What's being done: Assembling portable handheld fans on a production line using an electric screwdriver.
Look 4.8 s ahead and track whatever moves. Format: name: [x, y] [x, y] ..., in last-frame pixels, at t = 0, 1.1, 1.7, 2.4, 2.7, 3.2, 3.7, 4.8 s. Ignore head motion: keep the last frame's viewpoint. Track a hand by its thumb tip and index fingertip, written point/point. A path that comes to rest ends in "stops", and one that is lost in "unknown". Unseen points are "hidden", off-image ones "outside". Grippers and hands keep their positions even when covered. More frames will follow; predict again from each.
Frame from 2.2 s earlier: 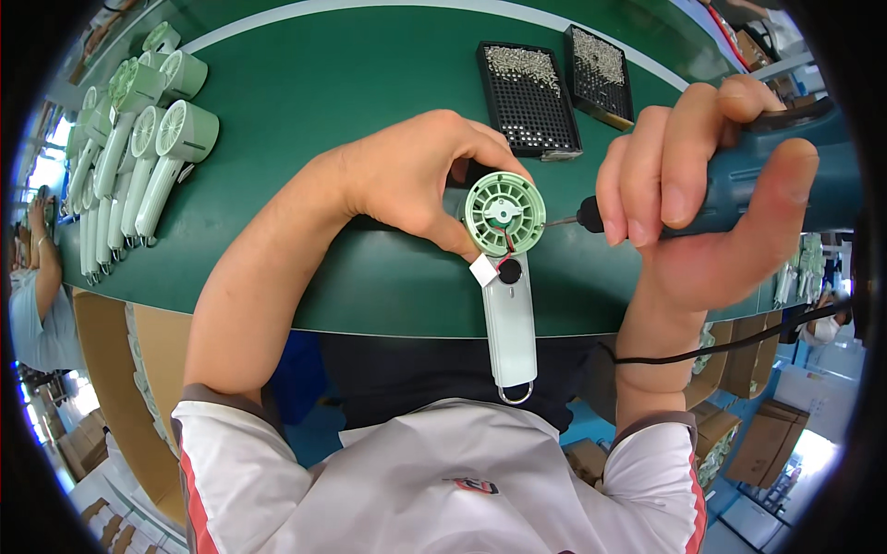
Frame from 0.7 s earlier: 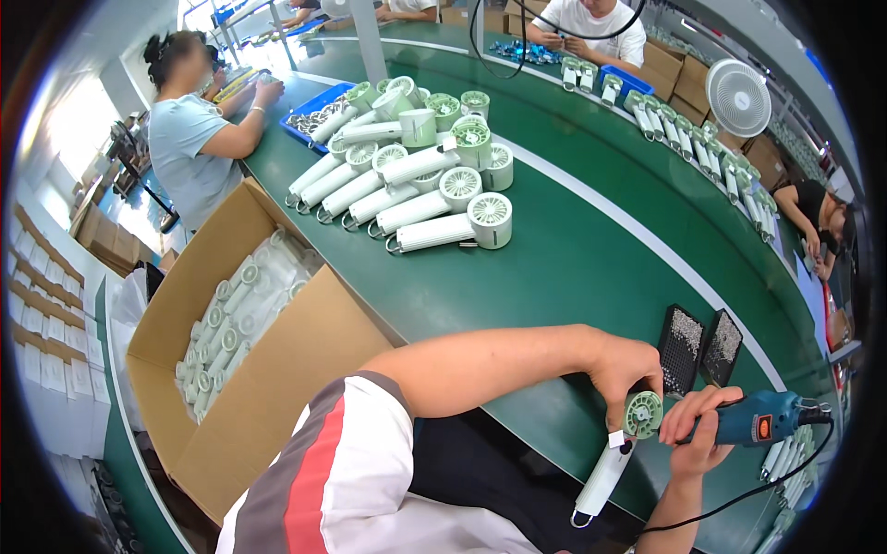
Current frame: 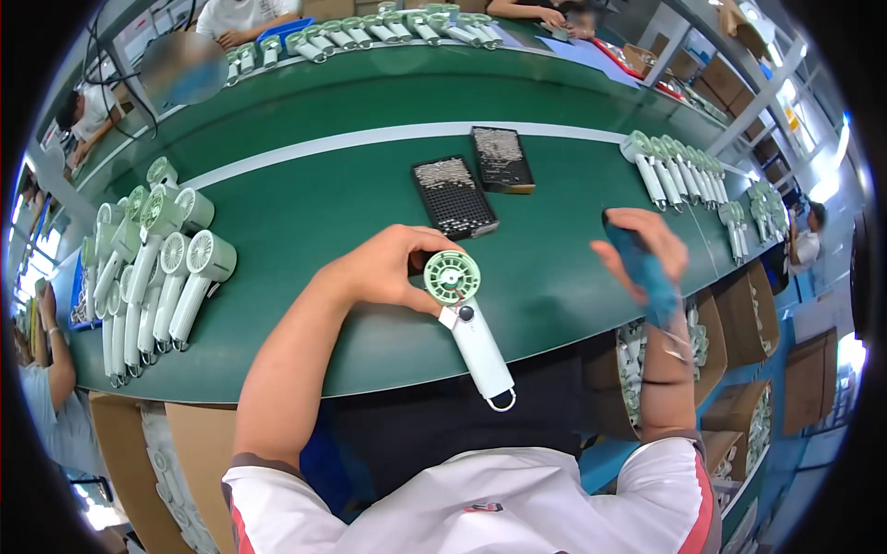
pale green handheld fan: [468, 321] [461, 327] [508, 284] [493, 264] [492, 258] [484, 282] [483, 294] [616, 156]
teal electric screwdriver: [640, 266] [554, 224] stops
left hand: [434, 316]/[460, 267] [429, 315]/[451, 262] [471, 308]/[473, 221] [464, 292]/[459, 216] [459, 277]/[451, 205] [456, 301]/[445, 217] [439, 326]/[402, 214] [458, 242]/[441, 179]
right hand: [592, 248]/[608, 218] [471, 390]/[487, 330] [540, 339]/[532, 301] [518, 308]/[507, 281] [510, 309]/[501, 278] [492, 338]/[494, 289] [504, 349]/[511, 298] [613, 171]/[627, 166]

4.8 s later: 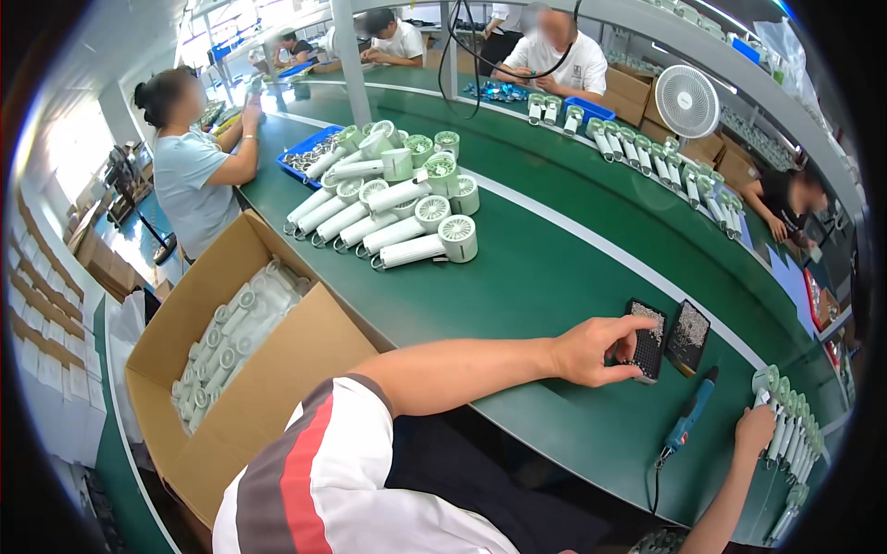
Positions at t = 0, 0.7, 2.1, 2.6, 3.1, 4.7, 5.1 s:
pale green handheld fan: [431, 245] [431, 245] [431, 245] [431, 245] [431, 245] [570, 279] [672, 332]
left hand: [633, 374]/[658, 324] [626, 392]/[648, 359] [621, 349]/[621, 339] [621, 360]/[622, 350] [510, 260]/[510, 243] [565, 285]/[569, 294] [671, 338]/[672, 325]
right hand: [753, 408]/[765, 410] [750, 366]/[752, 365] [738, 357]/[737, 364] [732, 359]/[732, 364] [730, 351]/[732, 354] [717, 356]/[720, 357] [642, 403]/[677, 369]

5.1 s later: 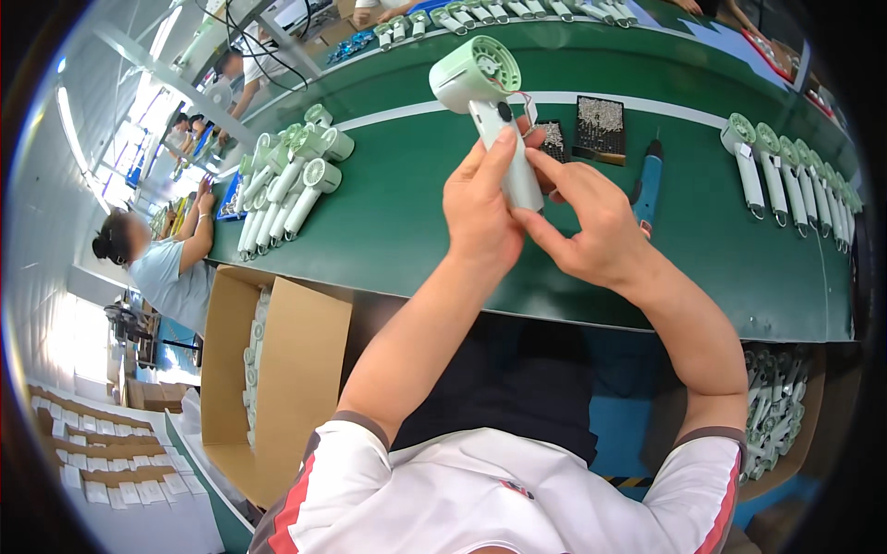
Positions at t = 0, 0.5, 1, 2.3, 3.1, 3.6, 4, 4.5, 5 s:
pale green handheld fan: [496, 125] [522, 112] [507, 133] [481, 147] [470, 157] [490, 141] [521, 126] [547, 122] [554, 121]
left hand: [502, 130]/[519, 120] [538, 128]/[534, 106] [514, 143]/[529, 142] [485, 162]/[523, 136] [498, 189]/[521, 147] [512, 151]/[519, 147] [548, 145]/[559, 163] [567, 149]/[576, 171] [564, 149]/[576, 162]
right hand: [534, 211]/[532, 154] [554, 188]/[550, 132] [554, 185]/[538, 146] [531, 215]/[527, 164] [534, 220]/[531, 166] [546, 200]/[529, 180] [573, 175]/[536, 189] [587, 178]/[564, 189] [590, 175]/[574, 177]

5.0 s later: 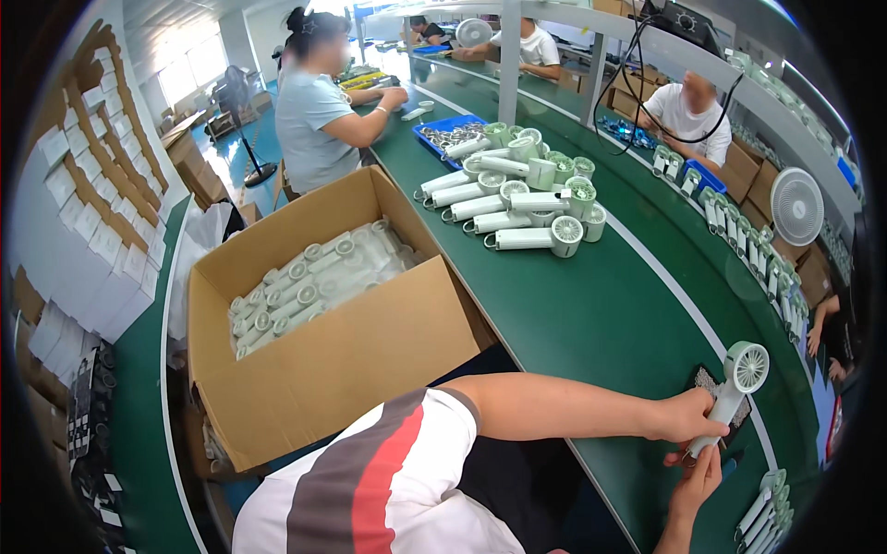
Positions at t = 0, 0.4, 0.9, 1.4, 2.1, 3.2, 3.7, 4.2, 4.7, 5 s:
teal electric screwdriver: [728, 468] [728, 468] [728, 468] [728, 468] [728, 468] [803, 429] [786, 461] [781, 454] [777, 428] [762, 421]
pale green handheld fan: [729, 397] [704, 360] [680, 354] [687, 354] [669, 351] [682, 369] [681, 374] [682, 363] [676, 362] [676, 373]
left hand: [723, 427]/[715, 435] [703, 384]/[693, 392] [683, 377]/[667, 385] [688, 372]/[675, 376] [676, 371]/[661, 376] [686, 391]/[669, 399] [681, 398]/[666, 405] [686, 385]/[671, 390] [679, 383]/[662, 393] [679, 394]/[660, 404]
right hand: [709, 446]/[698, 434] [724, 466]/[720, 453] unknown

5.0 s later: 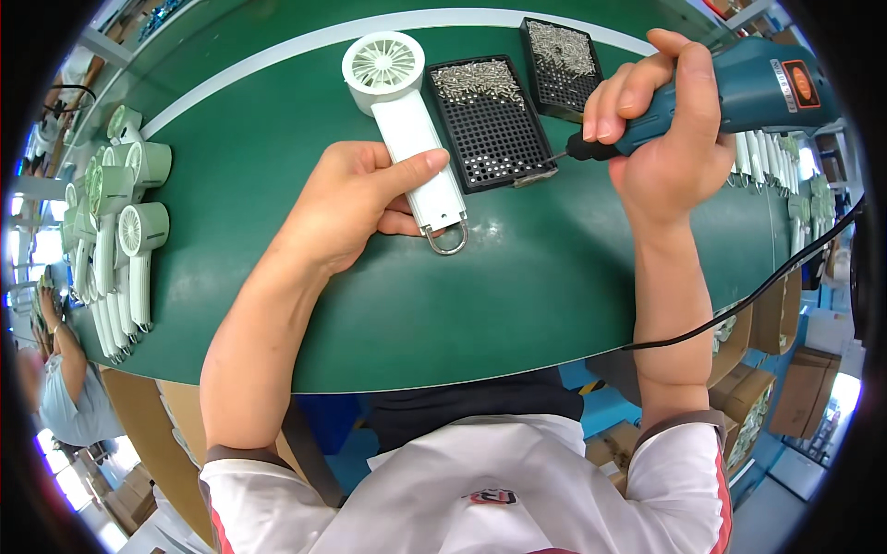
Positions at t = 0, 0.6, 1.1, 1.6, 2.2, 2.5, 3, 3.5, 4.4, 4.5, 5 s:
teal electric screwdriver: [700, 100] [690, 80] [685, 70] [687, 73] [617, 351] [517, 374] [592, 256] [613, 115] [692, 216] [666, 202] [666, 162]
pale green handheld fan: [405, 129] [409, 124] [411, 125] [413, 127] [418, 125] [422, 125] [438, 118] [442, 114] [436, 102] [430, 99] [384, 178]
left hand: [444, 151]/[441, 178] [448, 150]/[442, 178] [451, 152]/[442, 180] [454, 151]/[445, 179] [458, 153]/[448, 175] [463, 152]/[454, 175] [468, 153]/[457, 171] [477, 149]/[459, 153] [473, 137]/[456, 155] [465, 133]/[444, 157] [375, 234]/[344, 185]
right hand: [702, 67]/[644, 31] [674, 49]/[626, 27] [628, 47]/[603, 42] [647, 41]/[611, 24] [803, 187]/[699, 44] [756, 176]/[612, 41] [660, 147]/[566, 95] [570, 89]/[548, 101] [674, 188]/[680, 151] [671, 185]/[659, 150] [677, 153]/[656, 110]

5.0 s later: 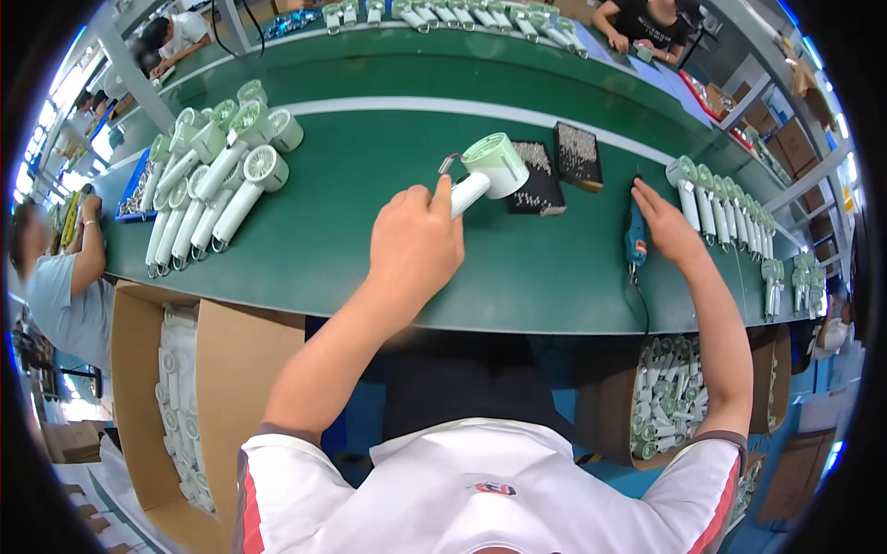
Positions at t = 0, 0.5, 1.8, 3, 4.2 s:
pale green handheld fan: [471, 187] [466, 248] [539, 267] [517, 260] [495, 285]
left hand: [456, 219]/[446, 185] [449, 289]/[446, 248] [505, 265]/[488, 200] [485, 301]/[474, 289] [512, 249]/[488, 246]
right hand: [653, 220]/[637, 188] [511, 211]/[515, 197] [532, 242]/[533, 199] [527, 257]/[509, 202] [499, 221]/[509, 229]

